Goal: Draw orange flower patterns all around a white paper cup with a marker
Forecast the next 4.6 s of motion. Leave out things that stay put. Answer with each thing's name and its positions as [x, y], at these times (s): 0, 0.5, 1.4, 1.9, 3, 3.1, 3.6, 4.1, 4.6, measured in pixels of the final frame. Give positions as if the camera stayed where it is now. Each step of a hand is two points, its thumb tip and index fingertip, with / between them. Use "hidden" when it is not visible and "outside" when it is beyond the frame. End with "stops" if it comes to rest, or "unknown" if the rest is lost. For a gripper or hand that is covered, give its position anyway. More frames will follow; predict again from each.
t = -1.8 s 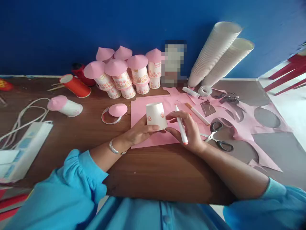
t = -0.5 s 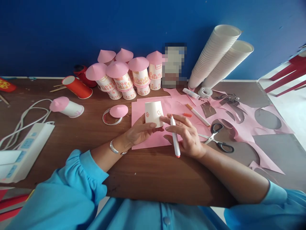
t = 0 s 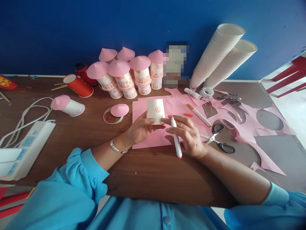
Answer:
white marker with orange tip: [176, 137] [177, 136] [177, 136] [177, 136] [190, 134] [190, 134] [192, 133] stops
left hand: [156, 120]/[161, 109] [152, 118]/[160, 115] [152, 118]/[160, 114] stops
right hand: [166, 136]/[164, 133] [167, 136]/[165, 129] [167, 136]/[165, 129] [167, 136]/[164, 130] [176, 130]/[175, 123] [176, 129]/[175, 122] [177, 127]/[178, 123] stops

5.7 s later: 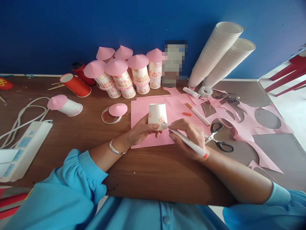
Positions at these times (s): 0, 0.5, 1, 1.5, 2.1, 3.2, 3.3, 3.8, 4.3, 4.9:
white marker with orange tip: [188, 142] [187, 141] [189, 145] [189, 133] [180, 138] [189, 140] stops
left hand: [160, 125]/[162, 122] [161, 126]/[162, 122] [161, 126]/[164, 122] [155, 121]/[162, 116] [163, 133]/[167, 120] [159, 126]/[163, 117] stops
right hand: [170, 134]/[168, 130] [169, 133]/[168, 130] [170, 135]/[168, 135] [175, 130]/[172, 121] [166, 133]/[163, 128] [172, 133]/[172, 130] [171, 133]/[171, 131] [171, 132]/[170, 130] [171, 131]/[170, 130] [170, 132]/[170, 133]

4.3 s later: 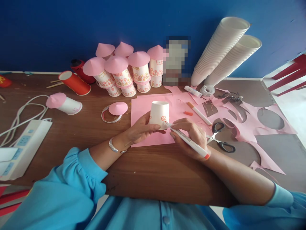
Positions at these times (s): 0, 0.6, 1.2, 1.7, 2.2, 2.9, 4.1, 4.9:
white marker with orange tip: [188, 141] [189, 142] [191, 142] [185, 131] [182, 141] [187, 142] [186, 142] [188, 145]
left hand: [161, 127]/[165, 116] [161, 126]/[165, 116] [160, 124]/[165, 116] [157, 122]/[166, 115] [162, 126]/[164, 114] stops
right hand: [172, 131]/[172, 130] [171, 132]/[171, 133] [173, 133]/[172, 134] [168, 128]/[170, 119] [172, 134]/[166, 133] [171, 134]/[172, 128] [170, 132]/[170, 132] [172, 135]/[171, 135]

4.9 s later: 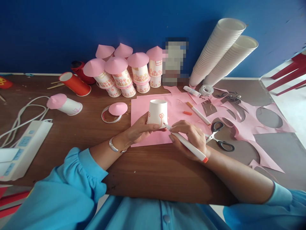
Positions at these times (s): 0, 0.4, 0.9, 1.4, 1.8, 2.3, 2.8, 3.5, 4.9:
white marker with orange tip: [186, 144] [186, 141] [187, 140] [183, 134] [183, 140] [180, 139] [188, 138] [186, 139] [185, 129]
left hand: [161, 126]/[164, 117] [161, 127]/[165, 118] [160, 126]/[165, 119] [159, 121]/[167, 114] [160, 124]/[166, 120] [160, 123]/[165, 117] [162, 124]/[164, 122] [165, 127]/[164, 123] [158, 123]/[163, 115]
right hand: [171, 134]/[171, 134] [172, 131]/[171, 131] [172, 131]/[171, 128] [171, 128]/[171, 120] [172, 136]/[170, 127] [172, 135]/[165, 133] [174, 133]/[171, 123] [171, 133]/[171, 130] [167, 130]/[172, 121]

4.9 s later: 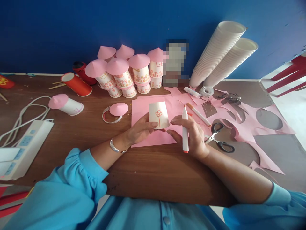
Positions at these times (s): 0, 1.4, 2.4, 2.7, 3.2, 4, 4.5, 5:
white paper cup with orange flowers: [159, 115] [158, 116] [165, 116] [165, 116] [164, 118] [166, 116] [164, 117] [164, 118]
white marker with orange tip: [185, 130] [183, 126] [186, 120] stops
left hand: [159, 123]/[164, 116] [158, 121]/[162, 115] [162, 129]/[167, 114] [161, 128]/[167, 114] [161, 129]/[166, 115] [158, 125]/[165, 115] [162, 129]/[165, 115] [163, 131]/[167, 117]
right hand: [167, 130]/[172, 122] [164, 132]/[171, 114] [165, 132]/[177, 110] [164, 132]/[178, 111] [163, 135]/[176, 112] [164, 135]/[178, 108] [164, 134]/[178, 107] [164, 136]/[176, 108]

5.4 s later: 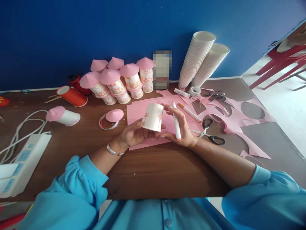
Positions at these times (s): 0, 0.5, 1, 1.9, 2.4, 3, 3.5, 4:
white marker with orange tip: [176, 121] [176, 121] [175, 120] [177, 142] [174, 124] [191, 116] [194, 119] [181, 122]
left hand: [143, 122]/[158, 123] [147, 129]/[160, 122] [154, 131]/[160, 119] [157, 127]/[155, 116] [156, 125]/[155, 115] [160, 128]/[151, 112] [157, 129]/[147, 106] [149, 125]/[143, 117]
right hand: [159, 140]/[167, 108] [159, 137]/[166, 109] [159, 133]/[164, 109] [165, 135]/[162, 134] [166, 123]/[160, 116] [190, 113]/[186, 106] [190, 111]/[187, 107] [181, 114]/[176, 115]

